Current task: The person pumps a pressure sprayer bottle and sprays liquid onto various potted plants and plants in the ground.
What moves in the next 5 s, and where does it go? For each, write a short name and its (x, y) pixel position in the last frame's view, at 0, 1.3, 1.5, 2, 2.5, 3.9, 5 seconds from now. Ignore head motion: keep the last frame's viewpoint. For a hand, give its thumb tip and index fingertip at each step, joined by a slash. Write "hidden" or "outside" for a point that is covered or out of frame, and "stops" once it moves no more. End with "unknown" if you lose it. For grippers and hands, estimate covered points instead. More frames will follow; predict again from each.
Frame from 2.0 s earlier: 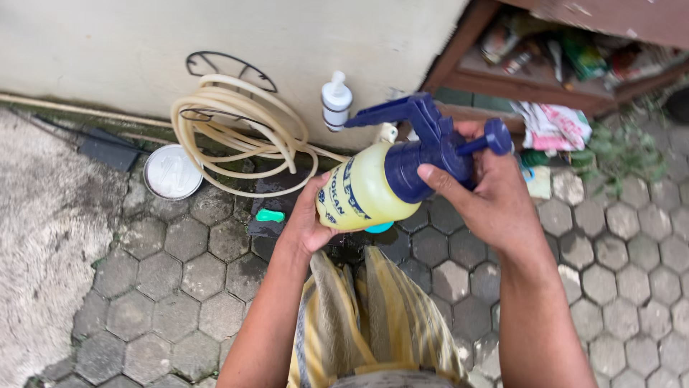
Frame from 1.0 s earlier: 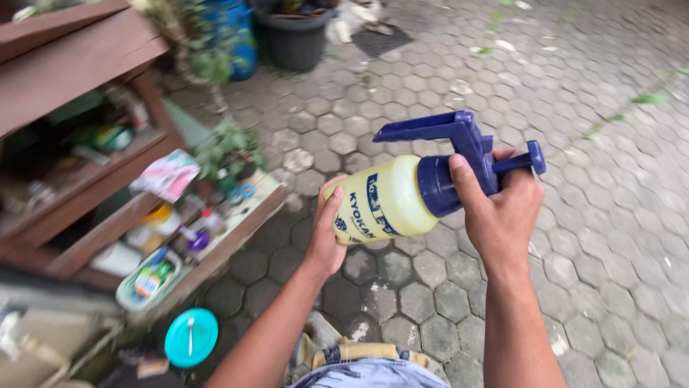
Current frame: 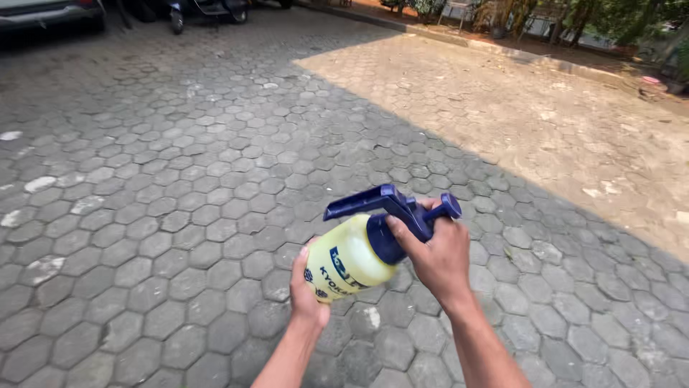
yellow and blue pressure sprayer bottle: (370, 247) (326, 50) (319, 40) (286, 13) outside outside outside
left hand: (302, 250)/(322, 240) (318, 34)/(316, 48) (304, 16)/(304, 30) outside/(272, 9) outside outside outside
right hand: (392, 220)/(409, 212) (338, 46)/(354, 39) (341, 46)/(336, 54) (308, 19)/(297, 25) (278, 5)/(270, 12) outside outside

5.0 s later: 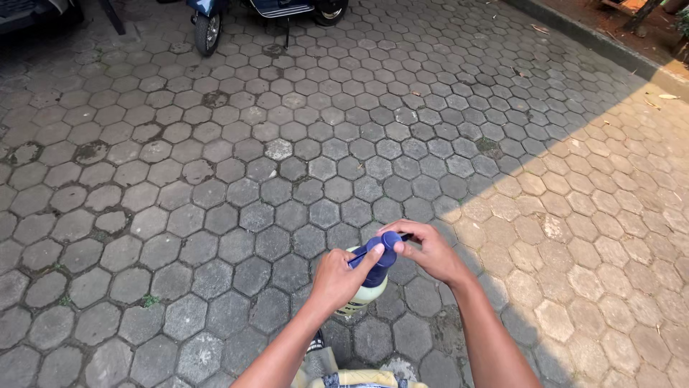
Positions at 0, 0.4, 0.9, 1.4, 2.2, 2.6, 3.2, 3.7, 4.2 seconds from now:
yellow and blue pressure sprayer bottle: (367, 278) (369, 155) (400, 48) (407, 16) outside outside outside outside outside
left hand: (380, 251)/(357, 280) (374, 140)/(362, 162) (399, 45)/(393, 61) (411, 1)/(403, 15) outside outside outside outside outside
right hand: (390, 248)/(382, 236) (400, 96)/(402, 93) (414, 19)/(418, 15) outside outside outside outside outside outside

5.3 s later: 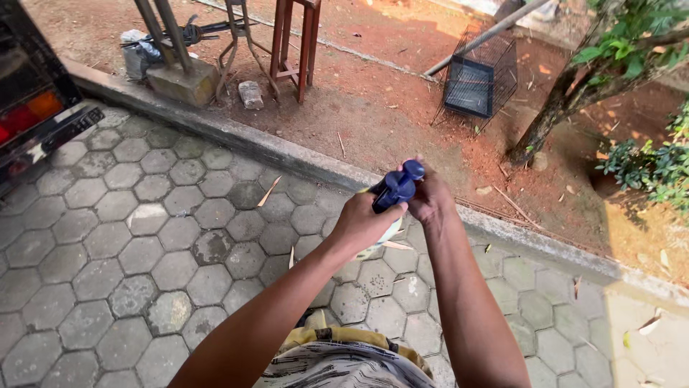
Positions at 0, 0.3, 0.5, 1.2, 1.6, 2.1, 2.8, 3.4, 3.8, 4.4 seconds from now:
yellow and blue pressure sprayer bottle: (384, 212) (388, 143) (390, 112) (400, 22) outside outside outside outside outside outside
left hand: (403, 208)/(392, 216) (400, 124)/(384, 137) (405, 84)/(396, 93) (409, 5)/(401, 20) outside outside outside outside outside outside
right hand: (419, 153)/(410, 157) (424, 102)/(412, 109) (421, 79)/(409, 79) (417, 2)/(413, 7) outside outside outside outside outside outside

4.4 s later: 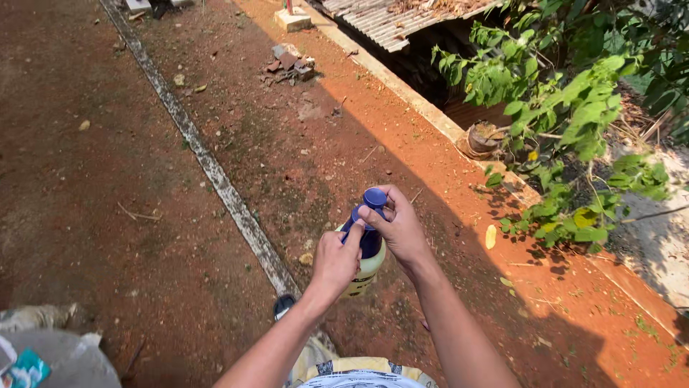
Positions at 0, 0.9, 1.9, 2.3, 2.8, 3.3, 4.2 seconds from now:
yellow and blue pressure sprayer bottle: (364, 248) (337, 107) (357, 69) (357, 63) (350, 63) (342, 67) (339, 60)
left hand: (360, 222)/(357, 258) (338, 89)/(330, 110) (364, 69)/(354, 80) (366, 66)/(355, 75) (363, 61)/(352, 73) (344, 63)/(337, 75) (338, 52)/(331, 67)
right hand: (361, 211)/(370, 194) (394, 48)/(352, 57) (370, 47)/(379, 47) (387, 43)/(387, 46) (378, 30)/(381, 35) (376, 58)/(373, 69) (365, 52)/(362, 59)

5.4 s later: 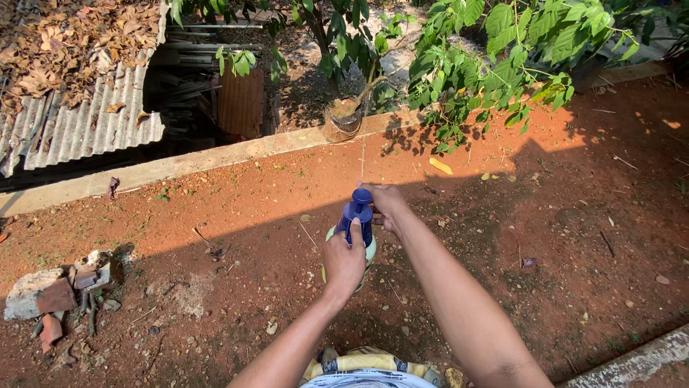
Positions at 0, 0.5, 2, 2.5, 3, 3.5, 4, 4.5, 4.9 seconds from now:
yellow and blue pressure sprayer bottle: (353, 236) (346, 237) (383, 229) (390, 221) (400, 213) (403, 223) stops
left hand: (355, 223)/(360, 246) (361, 217)/(360, 241) (392, 207)/(393, 233) (404, 194)/(404, 217) (406, 196)/(407, 219) (408, 196)/(412, 224) (405, 197)/(416, 222) (410, 197)/(418, 224) (399, 208)/(412, 228)
right hand: (358, 184)/(359, 194) (356, 177)/(372, 173) (405, 153)/(403, 160) (399, 175)/(395, 176) (430, 137)/(401, 160) (412, 168)/(402, 174) (408, 168)/(399, 177) (410, 166)/(403, 174) (391, 185)/(401, 187)

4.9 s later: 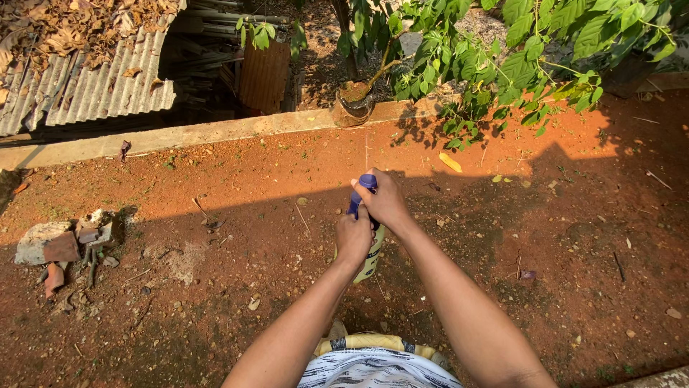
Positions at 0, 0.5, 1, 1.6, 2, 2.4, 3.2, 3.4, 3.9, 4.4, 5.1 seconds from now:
yellow and blue pressure sprayer bottle: (364, 224) (356, 230) (352, 226) (334, 225) (347, 230) (345, 228) (354, 230) (356, 234) (366, 226) (349, 222) (343, 260)
left hand: (363, 207)/(373, 230) (356, 205)/(366, 230) (347, 200)/(362, 224) (340, 200)/(346, 225) (349, 206)/(355, 230) (348, 206)/(353, 228) (360, 207)/(366, 233) (364, 212)/(369, 236) (374, 209)/(376, 237) (369, 210)/(371, 239) (368, 246)/(378, 293)
right hand: (353, 182)/(367, 185) (346, 186)/(359, 188) (352, 170)/(361, 169) (353, 171)/(365, 166) (369, 160)/(367, 170) (363, 158)/(354, 163) (383, 162)/(351, 191) (387, 166)/(363, 195) (403, 168)/(380, 195) (409, 169)/(375, 197) (394, 200)/(379, 228)

